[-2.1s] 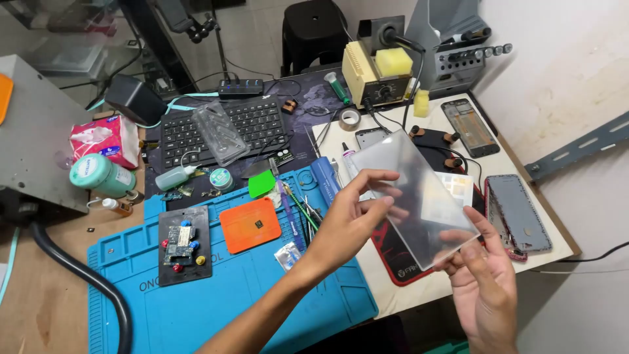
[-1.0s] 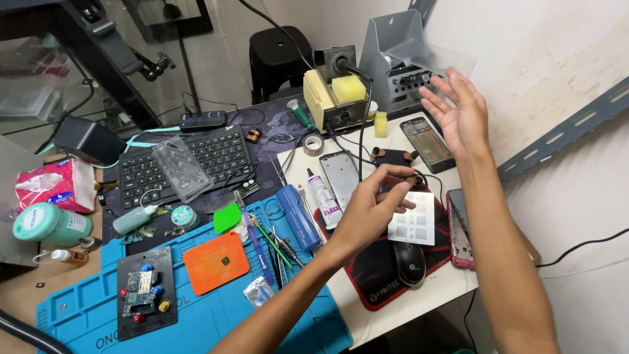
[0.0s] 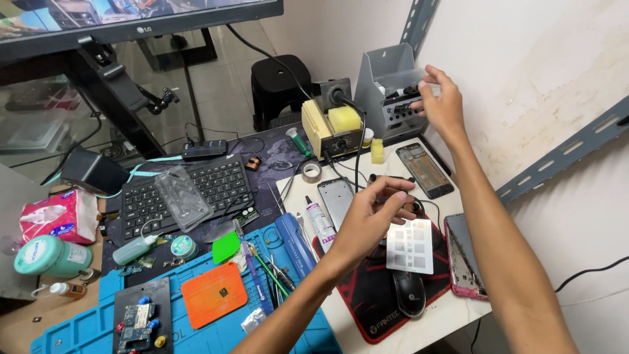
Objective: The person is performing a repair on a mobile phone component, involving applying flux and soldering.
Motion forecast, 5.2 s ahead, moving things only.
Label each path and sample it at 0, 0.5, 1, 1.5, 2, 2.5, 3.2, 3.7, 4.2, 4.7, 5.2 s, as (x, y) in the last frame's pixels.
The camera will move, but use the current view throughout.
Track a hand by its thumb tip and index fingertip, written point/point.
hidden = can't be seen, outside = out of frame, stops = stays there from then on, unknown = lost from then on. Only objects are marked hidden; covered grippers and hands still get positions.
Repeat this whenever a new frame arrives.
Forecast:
clear flat plastic case: (405, 83) (398, 85) (371, 112) hidden hidden hidden hidden hidden hidden hidden hidden
translucent green dropper bottle with needle tip: (133, 250) (133, 250) (133, 250) (133, 250) (133, 250) (133, 250) (141, 245) (231, 261) (243, 274) (244, 279) (244, 256)
left hand: (402, 193)/(415, 189) (410, 191)/(421, 183) (278, 242)/(291, 234) (172, 268)/(181, 274) (205, 283)/(204, 275) (200, 279)/(199, 268) (151, 250)/(135, 243) (225, 289)/(208, 258) (229, 313)/(205, 273) (228, 313)/(203, 275) (227, 296)/(222, 279)
right hand: (423, 83)/(425, 66) (412, 85)/(417, 60) (317, 202)/(307, 200) (217, 279)/(210, 274) (241, 261)/(233, 256) (225, 289)/(219, 285) (232, 270)/(223, 270) (238, 271)/(235, 245) (249, 285)/(239, 262) (251, 291)/(240, 267) (254, 267)/(246, 243)

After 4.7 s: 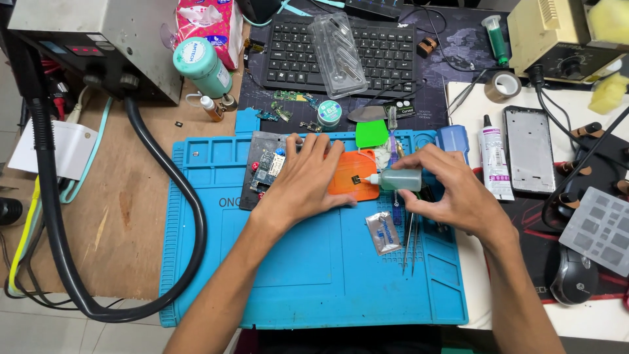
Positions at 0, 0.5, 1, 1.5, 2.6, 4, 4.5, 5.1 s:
translucent green dropper bottle with needle tip: (399, 180) (412, 155) (415, 142) (318, 101) (300, 99) stops
tiny black IC chip: (356, 180) (356, 180) hidden hidden (351, 158) hidden hidden (375, 162)
left hand: (354, 203)/(341, 155) (358, 187)/(360, 168) (356, 184)/(354, 169) (358, 189)/(356, 172) (349, 162)/(356, 149) (355, 153)/(369, 146) (370, 162)/(379, 149) (370, 166)/(373, 150)
right hand: (397, 195)/(393, 165) (413, 171)/(414, 141) (411, 162)/(412, 130) (317, 119)/(324, 84) (384, 165)/(389, 162) (372, 158)/(369, 152) (383, 151)/(376, 156) (378, 175)/(374, 161)

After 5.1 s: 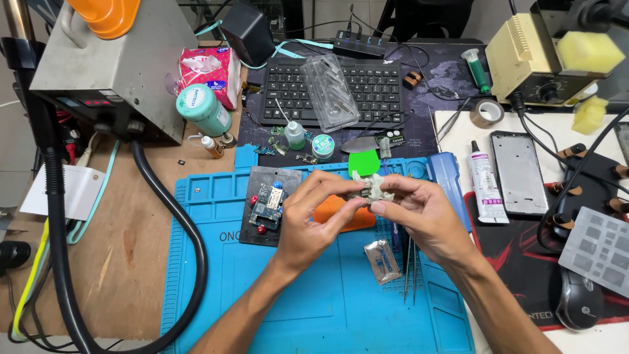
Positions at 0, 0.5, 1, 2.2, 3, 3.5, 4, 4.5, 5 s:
tiny black IC chip: (366, 194) (370, 200) (372, 203) (373, 203) (361, 192) (355, 186) (347, 203) stops
crumpled white tissue: (376, 188) (383, 192) (385, 197) (384, 200) (377, 186) (384, 168) (366, 164) stops
left hand: (361, 197)/(363, 183) (364, 206)/(365, 191) (366, 207)/(368, 195) (366, 204)/(369, 194) (357, 191)/(365, 181) (352, 187)/(355, 177) (345, 206)/(344, 199) (265, 145)/(258, 149) (205, 146)/(191, 134)
right hand: (371, 205)/(367, 190) (381, 199)/(372, 194) (382, 205)/(377, 205) (381, 206)/(380, 211) (369, 188)/(365, 195) (391, 166)/(382, 164) (391, 168)/(387, 145) (368, 177)/(377, 194) (266, 193)/(270, 199)

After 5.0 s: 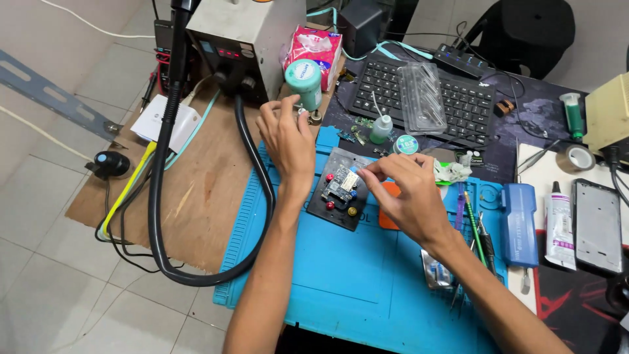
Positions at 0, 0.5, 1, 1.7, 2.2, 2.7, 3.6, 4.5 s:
small amber flux bottle with white cap: (303, 116) (422, 177) (455, 210) (456, 211) (451, 212) (449, 212) (449, 212) (444, 203)
left hand: (303, 115)/(297, 100) (429, 162)/(428, 157) (445, 181)/(446, 179) (424, 176)/(429, 176) (422, 176)/(429, 177) (423, 180)/(431, 179) (423, 180)/(431, 180) (450, 205)/(449, 190)
right hand: (363, 170)/(365, 176) (426, 194)/(436, 167) (445, 216)/(462, 201) (451, 217)/(455, 203) (447, 217)/(449, 203) (445, 217)/(447, 202) (445, 217)/(446, 202) (443, 218)/(461, 207)

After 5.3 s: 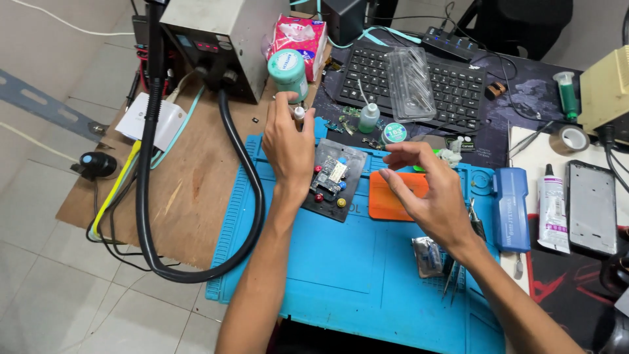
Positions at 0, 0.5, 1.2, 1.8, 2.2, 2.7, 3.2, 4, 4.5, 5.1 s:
left hand: (309, 109)/(295, 96) (309, 122)/(285, 96) (540, 194)/(554, 195) outside outside (621, 135)/outside (607, 134)/outside (578, 154)/(624, 136) (541, 189)/(531, 184) (445, 192)/(422, 190)
right hand: (384, 172)/(387, 147) (401, 187)/(399, 167) outside outside outside outside outside outside outside (458, 185)/(452, 180)

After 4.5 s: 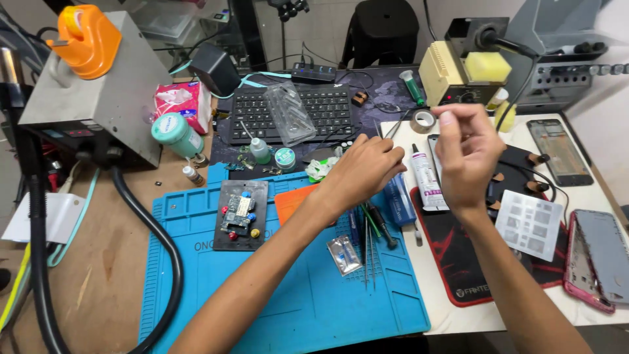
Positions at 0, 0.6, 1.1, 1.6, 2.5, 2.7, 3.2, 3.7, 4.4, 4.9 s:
left hand: (401, 166)/(394, 165) (332, 193)/(315, 198) (312, 188)/(302, 193) (294, 195)/(301, 185) (293, 184)/(298, 169) (251, 172)/(255, 149) (181, 259)/(187, 226) (222, 216)/(225, 204) unknown
right hand: (445, 113)/(432, 109) (335, 184)/(330, 182) (334, 193)/(327, 189) (340, 189)/(332, 184) (363, 164)/(363, 162) (359, 166)/(359, 162) (359, 168)/(359, 164) (359, 169)/(359, 165) (358, 169)/(357, 165) (362, 166)/(363, 166)

